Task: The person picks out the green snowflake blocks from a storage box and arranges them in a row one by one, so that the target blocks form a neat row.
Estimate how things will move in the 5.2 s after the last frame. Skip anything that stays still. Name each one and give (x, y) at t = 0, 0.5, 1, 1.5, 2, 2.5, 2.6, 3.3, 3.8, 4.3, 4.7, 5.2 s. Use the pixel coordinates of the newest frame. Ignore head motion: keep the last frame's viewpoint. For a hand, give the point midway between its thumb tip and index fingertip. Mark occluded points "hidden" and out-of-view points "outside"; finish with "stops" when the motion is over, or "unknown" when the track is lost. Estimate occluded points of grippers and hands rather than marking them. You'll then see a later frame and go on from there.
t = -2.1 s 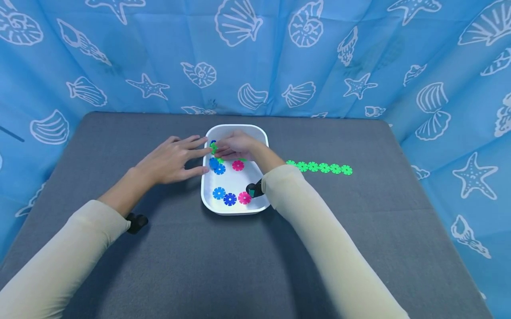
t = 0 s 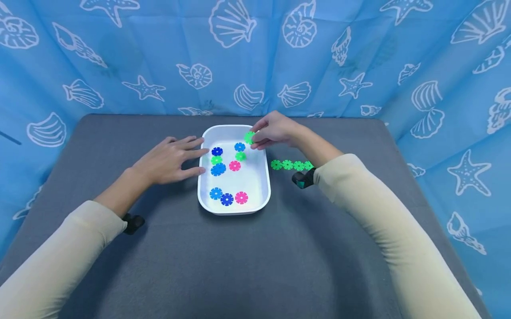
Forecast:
green snowflake block: (250, 137) (302, 146) (343, 162) (355, 169) stops
right hand: (256, 137) (310, 144) (351, 159) (363, 166) (361, 158) (318, 125) (306, 122) (238, 141) (222, 156) (217, 156) (211, 158) (211, 158)

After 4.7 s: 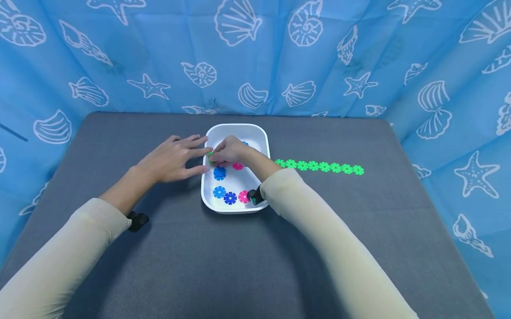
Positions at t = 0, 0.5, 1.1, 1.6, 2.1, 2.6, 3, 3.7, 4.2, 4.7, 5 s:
green snowflake block: (211, 157) (210, 156) (211, 156) (212, 158) (222, 157) (254, 155) (291, 154) (353, 165) (371, 169) stops
right hand: (215, 157) (214, 157) (215, 160) (219, 159) (231, 156) (262, 153) (299, 151) (360, 160) (378, 165) (380, 151) (355, 129)

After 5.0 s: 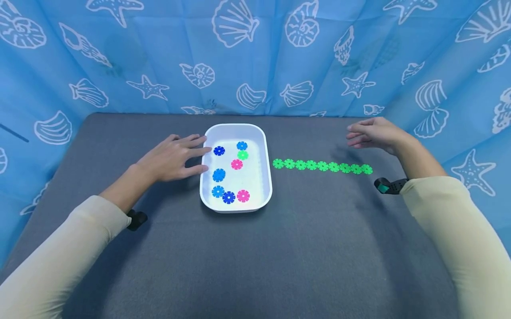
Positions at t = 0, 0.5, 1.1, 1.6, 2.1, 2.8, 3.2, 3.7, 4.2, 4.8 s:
green snowflake block: (243, 154) (243, 154) (243, 154) (243, 154) (241, 155) (220, 160) (211, 162) (209, 164) (209, 164) (215, 166)
right hand: (352, 129) (287, 124) (253, 138) (245, 144) (241, 145) (227, 150) (218, 155) (213, 159) (213, 159) (221, 162)

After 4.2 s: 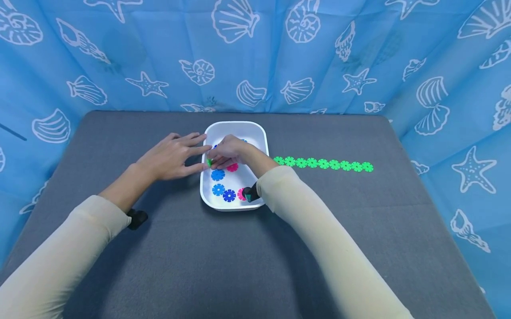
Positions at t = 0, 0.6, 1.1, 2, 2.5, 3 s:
green snowflake block: (209, 162) (215, 164) (225, 156) (319, 146) (362, 155) hidden
right hand: (214, 157) (221, 160) (233, 154) (328, 143) (367, 152) unknown

